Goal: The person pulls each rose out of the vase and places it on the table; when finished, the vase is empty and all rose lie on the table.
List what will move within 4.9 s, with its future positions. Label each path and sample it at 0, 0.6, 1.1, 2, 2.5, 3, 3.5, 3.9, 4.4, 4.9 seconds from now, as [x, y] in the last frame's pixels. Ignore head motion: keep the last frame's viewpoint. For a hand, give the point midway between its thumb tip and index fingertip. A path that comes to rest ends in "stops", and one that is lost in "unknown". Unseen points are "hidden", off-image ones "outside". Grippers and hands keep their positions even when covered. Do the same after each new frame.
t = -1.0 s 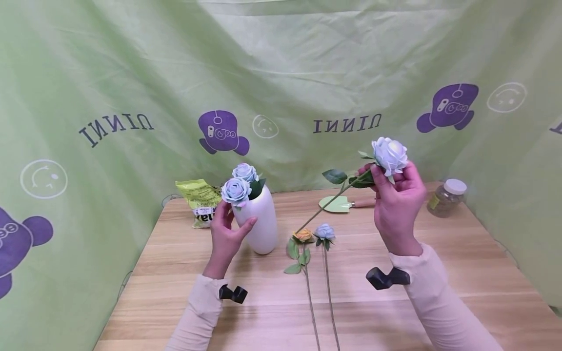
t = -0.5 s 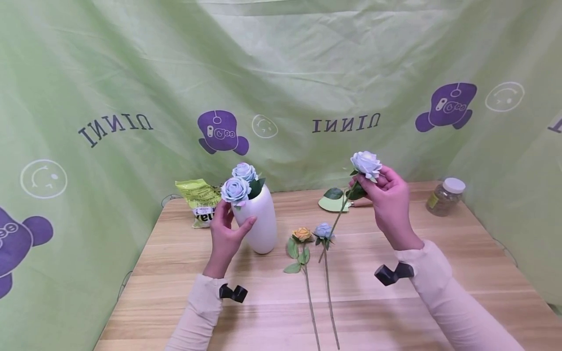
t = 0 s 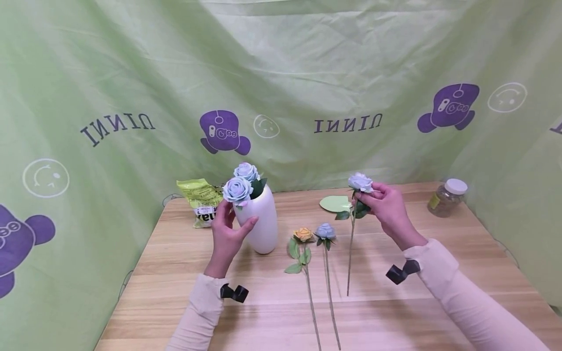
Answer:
light blue rose: [359, 184] [347, 209] [344, 223] [344, 228] [344, 230] [346, 231] [346, 231] [346, 231] hidden hidden
right hand: [360, 192] [349, 218] [347, 232] [349, 239] [352, 238] [357, 231] [351, 200] [323, 177] [289, 165] [267, 170]

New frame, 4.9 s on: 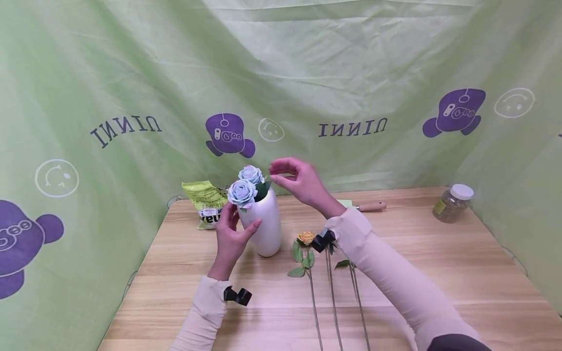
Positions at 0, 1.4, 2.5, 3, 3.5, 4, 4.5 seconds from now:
light blue rose: [251, 175] [250, 176] [254, 172] [259, 164] [262, 163] [266, 161] [269, 159]
right hand: [271, 172] [250, 177] [252, 173] [256, 165] [260, 163] [264, 162] [267, 158]

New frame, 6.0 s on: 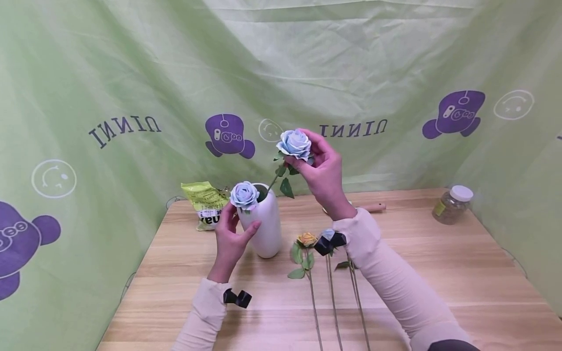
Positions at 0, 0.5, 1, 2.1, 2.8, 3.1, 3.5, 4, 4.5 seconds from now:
light blue rose: [294, 146] [305, 141] [321, 134] [350, 121] [376, 112] [386, 116] [368, 138] [362, 162] [373, 179]
right hand: [293, 145] [303, 140] [318, 134] [347, 118] [371, 108] [380, 112] [365, 137] [360, 162] [374, 180]

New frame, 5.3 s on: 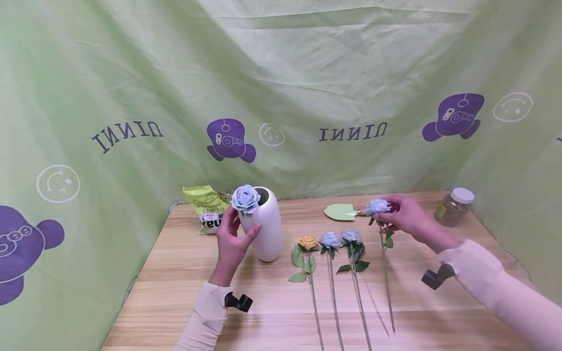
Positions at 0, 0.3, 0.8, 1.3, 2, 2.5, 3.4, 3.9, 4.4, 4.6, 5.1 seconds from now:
light blue rose: [378, 208] [374, 217] [373, 228] [372, 230] [370, 234] stops
right hand: [377, 210] [373, 220] [374, 232] [374, 236] [372, 240] [372, 240] [382, 220] [356, 204] [305, 198] [287, 193] [260, 196]

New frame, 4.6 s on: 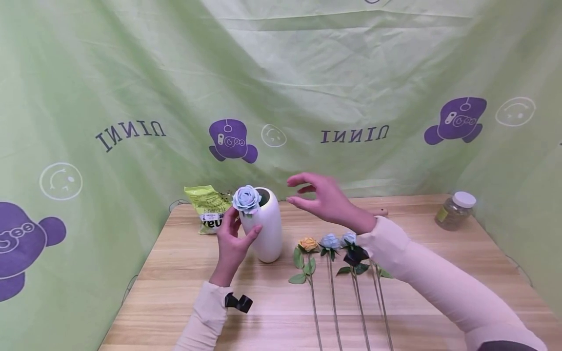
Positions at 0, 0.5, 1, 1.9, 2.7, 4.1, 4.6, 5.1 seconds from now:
light blue rose: [247, 200] [247, 200] [247, 200] [246, 199] [245, 193] [257, 175] [264, 168] [280, 162]
right hand: [288, 194] [261, 197] [251, 202] [247, 201] [246, 195] [258, 177] [264, 170] [280, 164]

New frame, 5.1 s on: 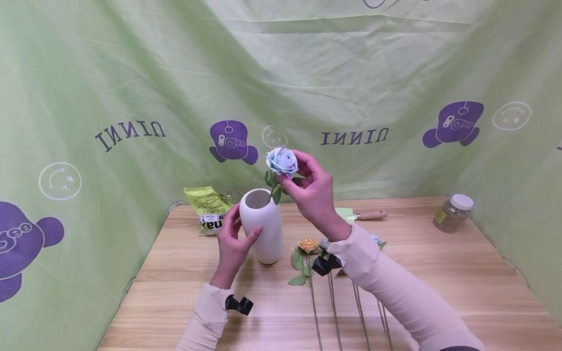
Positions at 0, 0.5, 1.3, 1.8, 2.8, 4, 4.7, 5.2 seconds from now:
light blue rose: [282, 163] [301, 155] [330, 154] [347, 149] [370, 142] [407, 137] [414, 159] [408, 181]
right hand: [282, 165] [300, 158] [328, 155] [343, 151] [365, 143] [402, 138] [414, 160] [411, 182]

